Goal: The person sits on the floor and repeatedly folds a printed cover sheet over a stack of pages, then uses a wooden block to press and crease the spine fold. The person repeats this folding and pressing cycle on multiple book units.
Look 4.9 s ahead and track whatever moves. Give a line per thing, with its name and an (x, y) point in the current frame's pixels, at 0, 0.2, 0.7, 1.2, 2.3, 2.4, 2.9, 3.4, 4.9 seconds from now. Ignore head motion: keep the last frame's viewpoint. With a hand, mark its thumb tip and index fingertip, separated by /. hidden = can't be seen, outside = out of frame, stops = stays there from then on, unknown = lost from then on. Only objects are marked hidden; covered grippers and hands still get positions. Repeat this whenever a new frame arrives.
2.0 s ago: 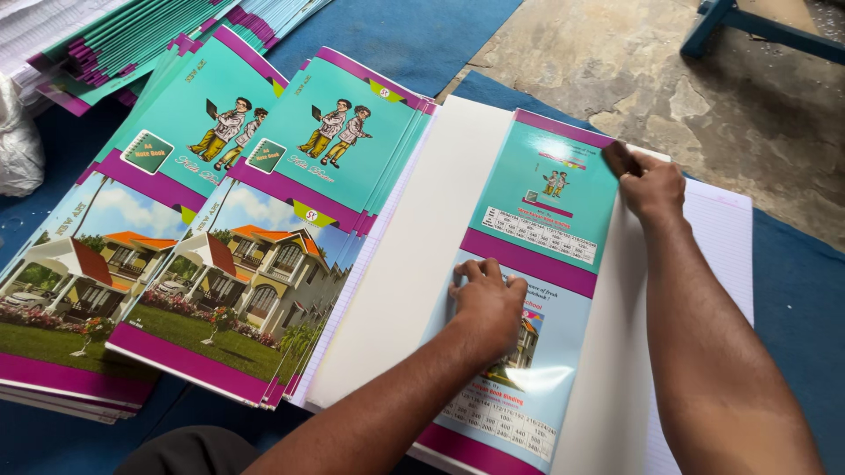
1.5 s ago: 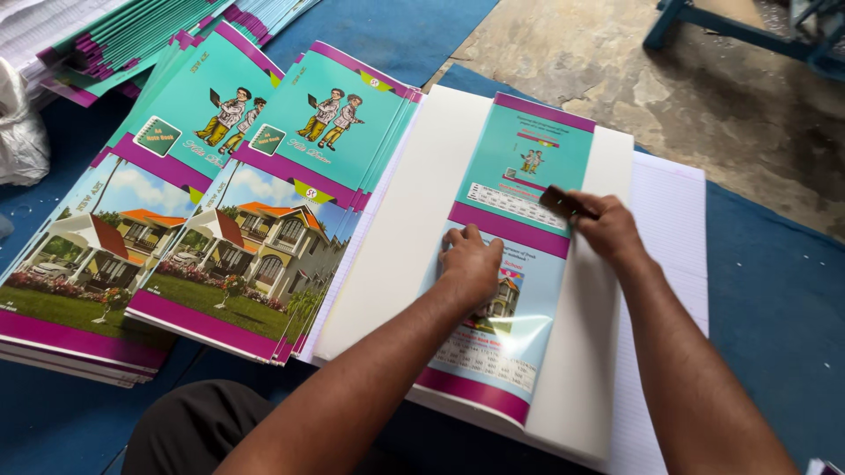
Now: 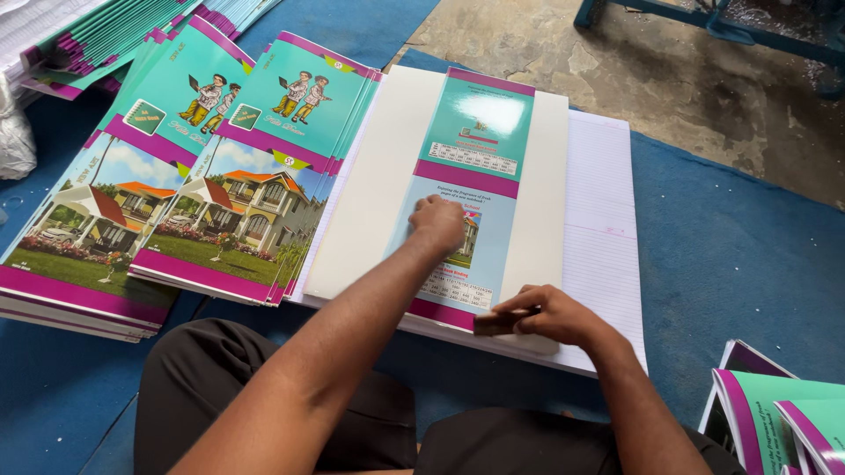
brown wooden block: (508, 322) (548, 298) (612, 300) hidden (620, 296) stops
printed notebook cover sheet: (465, 189) (463, 189) (460, 190) (457, 184) (340, 148) (332, 150) (278, 159) (269, 159) (269, 159)
printed notebook cover sheet: (396, 191) (396, 191) (396, 191) (396, 191) (396, 191) (396, 191) (396, 191) (455, 201) (491, 207)
left hand: (455, 233)/(451, 212) (483, 242)/(473, 216) (499, 255)/(485, 206) (500, 229)/(505, 214) (310, 156)/(310, 131) (289, 154)/(285, 127) (215, 168)/(212, 138) (211, 179)/(202, 155) (395, 221)/(386, 204)
right hand: (521, 332)/(496, 314) (543, 300)/(530, 278) (611, 294)/(620, 270) (568, 260)/(583, 254) (552, 272)/(567, 262) (552, 271)/(567, 264) (531, 263)/(575, 257) (532, 259)/(567, 249) (601, 226)/(606, 208)

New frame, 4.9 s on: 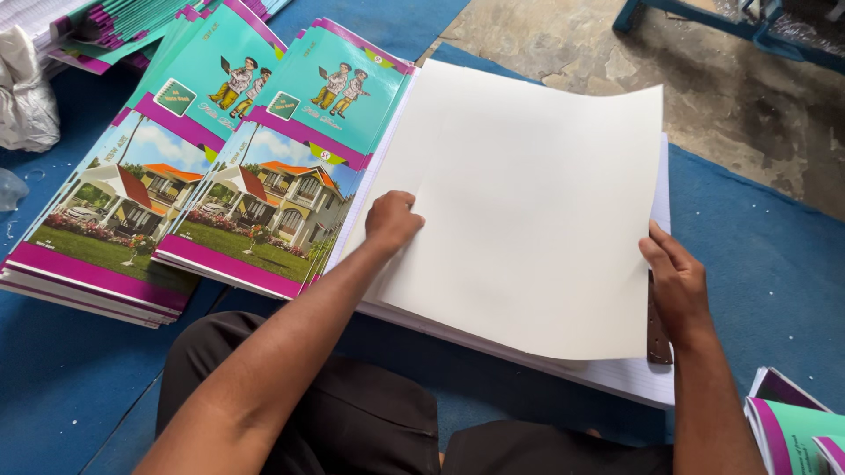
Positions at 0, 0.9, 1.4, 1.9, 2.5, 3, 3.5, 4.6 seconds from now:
printed notebook cover sheet: (518, 211) (489, 157) (432, 153) (426, 158) (435, 163) (428, 164) (428, 165) (436, 141)
left hand: (420, 221)/(411, 202) (459, 188)/(440, 203) (453, 188)/(448, 193) (449, 197)/(437, 195) (431, 192)/(428, 184) (427, 191)/(425, 184) (425, 189)/(424, 183) (467, 251)/(474, 193)
right hand: (644, 242)/(648, 224) (486, 223)/(490, 192) (467, 207)/(461, 191) (495, 192)/(516, 154) (483, 199)/(509, 163) (478, 200)/(506, 166) (474, 201)/(503, 165) (481, 204)/(499, 169)

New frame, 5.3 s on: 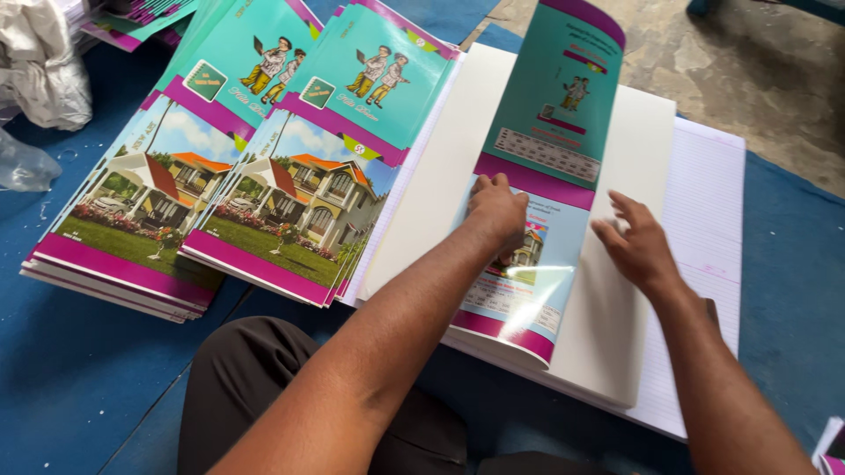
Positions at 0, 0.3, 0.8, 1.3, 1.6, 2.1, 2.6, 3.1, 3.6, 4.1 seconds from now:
brown wooden block: (710, 317) (716, 360) (714, 335) (586, 267) (586, 229) (594, 149) (607, 97) (617, 88) (600, 134) (586, 206)
right hand: (597, 224)/(614, 195) (685, 298)/(704, 278) (692, 327)/(705, 326) (583, 280)/(571, 244) (587, 247)/(576, 215) (599, 175)/(593, 147) (611, 126)/(615, 98) (617, 114)/(627, 87) (601, 160)/(601, 133) (588, 222)/(578, 193)

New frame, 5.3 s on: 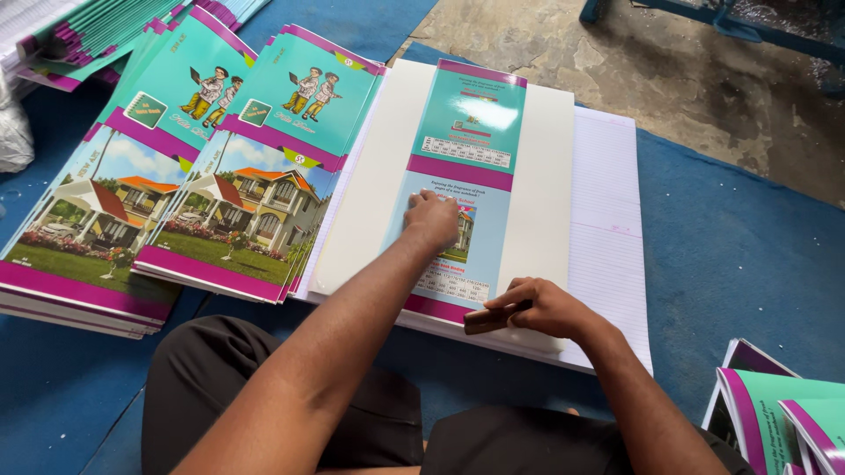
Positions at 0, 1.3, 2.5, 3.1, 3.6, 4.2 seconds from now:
brown wooden block: (498, 318) (618, 285) stops
printed notebook cover sheet: (457, 182) (448, 179) (333, 146) (273, 155) stops
printed notebook cover sheet: (389, 185) (389, 185) (389, 185) (389, 185) (463, 192) (473, 191)
left hand: (449, 229)/(447, 201) (489, 238)/(483, 218) (273, 145)/(273, 106) (208, 167)/(202, 135) (223, 178)/(206, 143) (357, 188)/(339, 183)
right hand: (514, 323)/(488, 307) (543, 265)/(576, 252) (545, 267)/(559, 260) (535, 260)/(583, 252) (537, 253)/(572, 237) (567, 249)/(572, 237)

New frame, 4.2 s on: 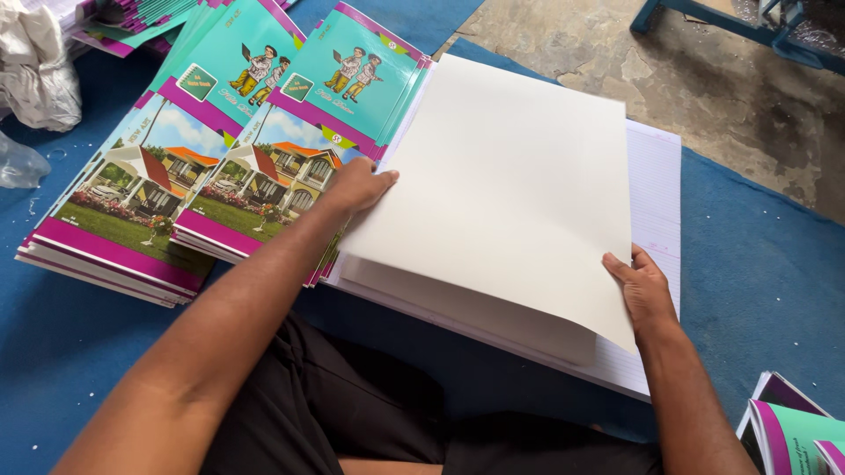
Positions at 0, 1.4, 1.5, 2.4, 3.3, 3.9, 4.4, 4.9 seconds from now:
printed notebook cover sheet: (504, 191) (556, 192) (556, 182) (518, 158) (513, 177) stops
left hand: (394, 177)/(374, 171) (444, 211)/(455, 197) (447, 211)/(458, 194) (466, 185)/(459, 195) (444, 187)/(441, 180) (440, 188)/(439, 180) (437, 188)/(439, 183) (459, 191)/(462, 192)
right hand: (604, 257)/(608, 245) (559, 218)/(564, 181) (534, 218)/(537, 182) (522, 176)/(557, 137) (507, 193)/(537, 157) (507, 194)/(536, 158) (505, 195)/(536, 160) (503, 200)/(533, 163)

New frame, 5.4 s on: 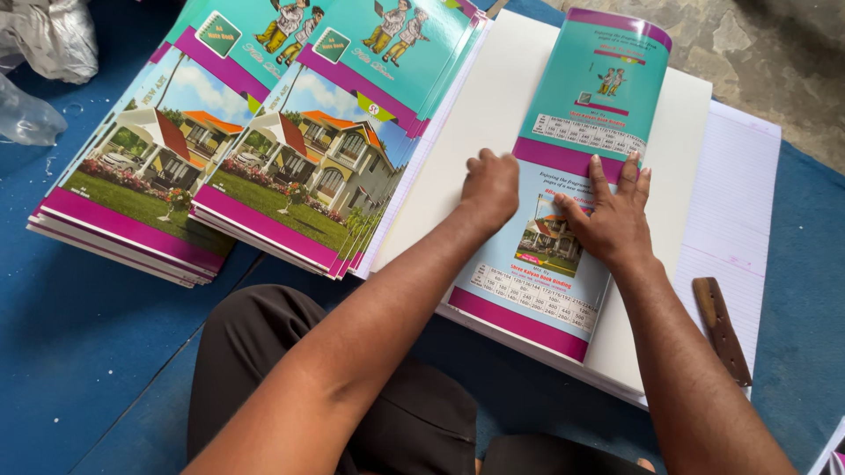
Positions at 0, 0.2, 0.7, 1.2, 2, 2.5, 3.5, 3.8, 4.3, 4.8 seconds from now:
brown wooden block: (721, 331) (721, 331) (721, 331) (721, 331) (721, 331) (721, 331) (727, 312) (668, 243) (619, 224) (630, 156)
left hand: (503, 189)/(503, 173) (495, 183)/(496, 175) (490, 185)/(494, 178) (505, 189)/(510, 182) (540, 247)/(544, 185) (537, 249)/(544, 186) (538, 254)/(546, 187) (541, 254)/(547, 189) (536, 249)/(547, 188) (533, 250)/(546, 183)
right hand: (557, 202)/(594, 162) (557, 202)/(595, 163) (555, 203)/(595, 164) (555, 205)/(594, 167) (557, 207)/(584, 171) (576, 213)/(602, 183) (716, 315)/(724, 302) (673, 259)/(661, 225) (621, 242)/(613, 209) (630, 177)/(629, 145)

